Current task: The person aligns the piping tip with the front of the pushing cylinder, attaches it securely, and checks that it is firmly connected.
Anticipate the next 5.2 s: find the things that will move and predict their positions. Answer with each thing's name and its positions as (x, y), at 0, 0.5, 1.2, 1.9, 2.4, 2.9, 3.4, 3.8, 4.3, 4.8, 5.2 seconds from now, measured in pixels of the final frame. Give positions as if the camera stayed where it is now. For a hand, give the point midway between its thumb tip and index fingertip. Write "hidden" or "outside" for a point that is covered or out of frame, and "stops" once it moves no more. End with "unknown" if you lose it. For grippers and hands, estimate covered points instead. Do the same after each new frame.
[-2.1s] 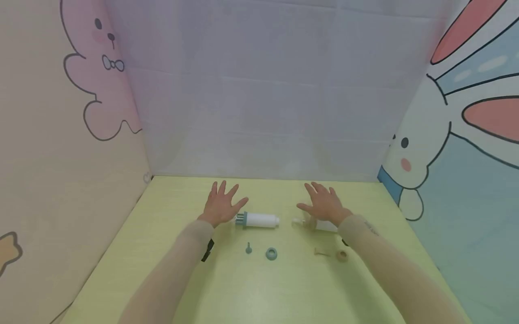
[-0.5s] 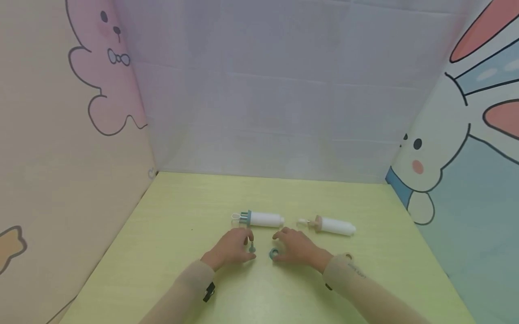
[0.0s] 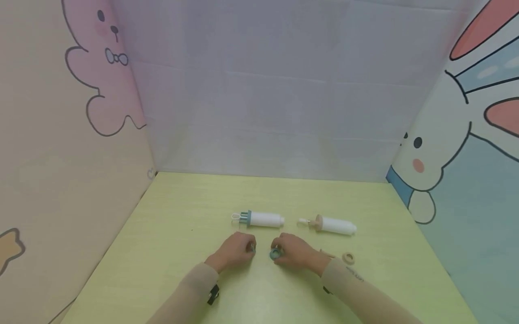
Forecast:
teal piping tip: (252, 248) (254, 243) (260, 244) (263, 243) (266, 242) (272, 239) (276, 238) (278, 238) (281, 238) stops
teal screw ring: (275, 254) (276, 250) (269, 241) (270, 241) (271, 241) (276, 238) stops
left hand: (252, 251) (253, 246) (260, 246) (263, 246) (267, 244) (271, 242) (272, 240) (271, 240) (271, 239) (272, 237) (275, 237)
right hand: (272, 256) (275, 249) (267, 243) (268, 244) (269, 244) (273, 240) stops

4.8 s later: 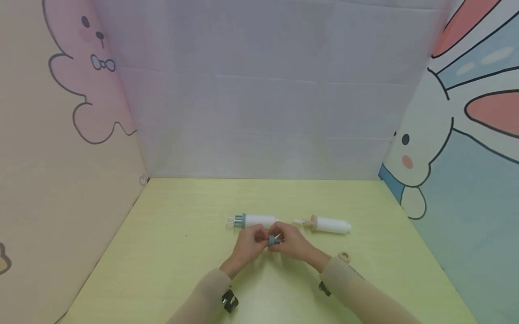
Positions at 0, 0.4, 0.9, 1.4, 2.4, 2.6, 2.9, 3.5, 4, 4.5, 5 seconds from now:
white piping cylinder with teal plunger: (255, 221) (255, 221) (255, 221) (256, 222) (255, 223) (255, 224) (254, 225) (253, 227) (254, 231) (256, 234) (256, 234)
teal piping tip: (277, 240) (277, 240) (281, 242) (283, 243) (284, 243) (285, 243) (287, 242) (291, 238) stops
teal screw ring: (272, 239) (273, 239) (276, 240) (277, 242) (278, 241) (279, 241) (281, 240) (285, 236) stops
left hand: (267, 241) (270, 240) (262, 229) (256, 220) (257, 224) (257, 224) (255, 225) (254, 227) (255, 231) stops
right hand: (267, 242) (268, 241) (272, 242) (274, 243) (274, 242) (275, 242) (277, 241) stops

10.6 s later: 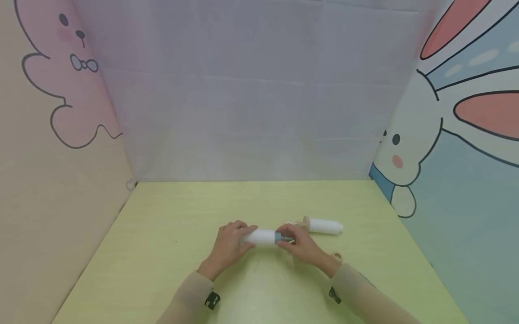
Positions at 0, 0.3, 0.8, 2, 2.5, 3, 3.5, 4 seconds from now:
white piping cylinder with teal plunger: (254, 237) (252, 237) (248, 236) (233, 239) stops
teal piping tip: (287, 238) (286, 237) (282, 235) (265, 238) stops
teal screw ring: (278, 238) (277, 237) (273, 234) (257, 238) stops
left hand: (255, 237) (254, 237) (250, 236) (234, 239) (235, 239) (237, 238) (250, 232) (282, 242)
right hand: (276, 239) (274, 237) (270, 235) (254, 237) (254, 238) (256, 238) (275, 229) (305, 236)

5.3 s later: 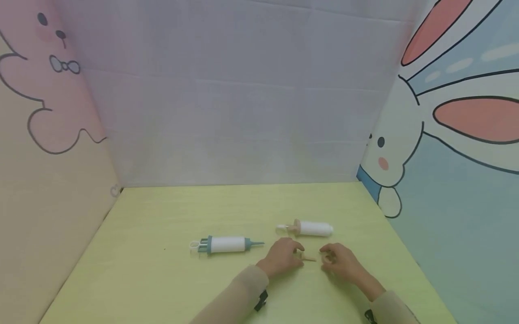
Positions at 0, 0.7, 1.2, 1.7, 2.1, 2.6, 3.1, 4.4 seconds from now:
peach piping tip: (307, 259) (306, 257) (306, 250) stops
peach screw ring: (327, 260) (324, 257) (322, 251) (317, 250) (310, 250) (305, 249) stops
left hand: (302, 258) (300, 254) (300, 250) stops
right hand: (320, 260) (320, 254) (319, 250) (314, 250) (308, 251) (302, 249) (300, 249) (298, 248)

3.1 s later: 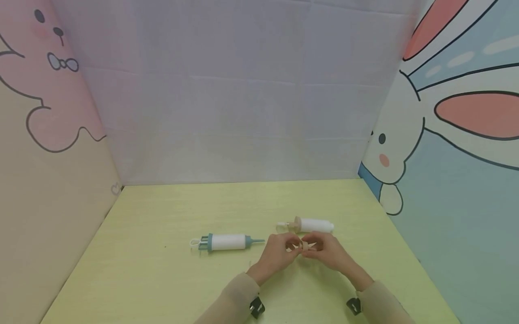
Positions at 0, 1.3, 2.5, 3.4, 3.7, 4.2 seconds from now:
peach piping tip: (307, 247) (308, 246) (308, 249) (313, 253) (314, 254) (316, 256)
peach screw ring: (305, 246) (304, 245) (302, 248) (307, 252) (308, 253) (311, 255)
left hand: (301, 246) (301, 245) (301, 248) (292, 234) (296, 229) (304, 222)
right hand: (300, 247) (298, 246) (299, 250) (304, 252) (305, 253) (307, 256)

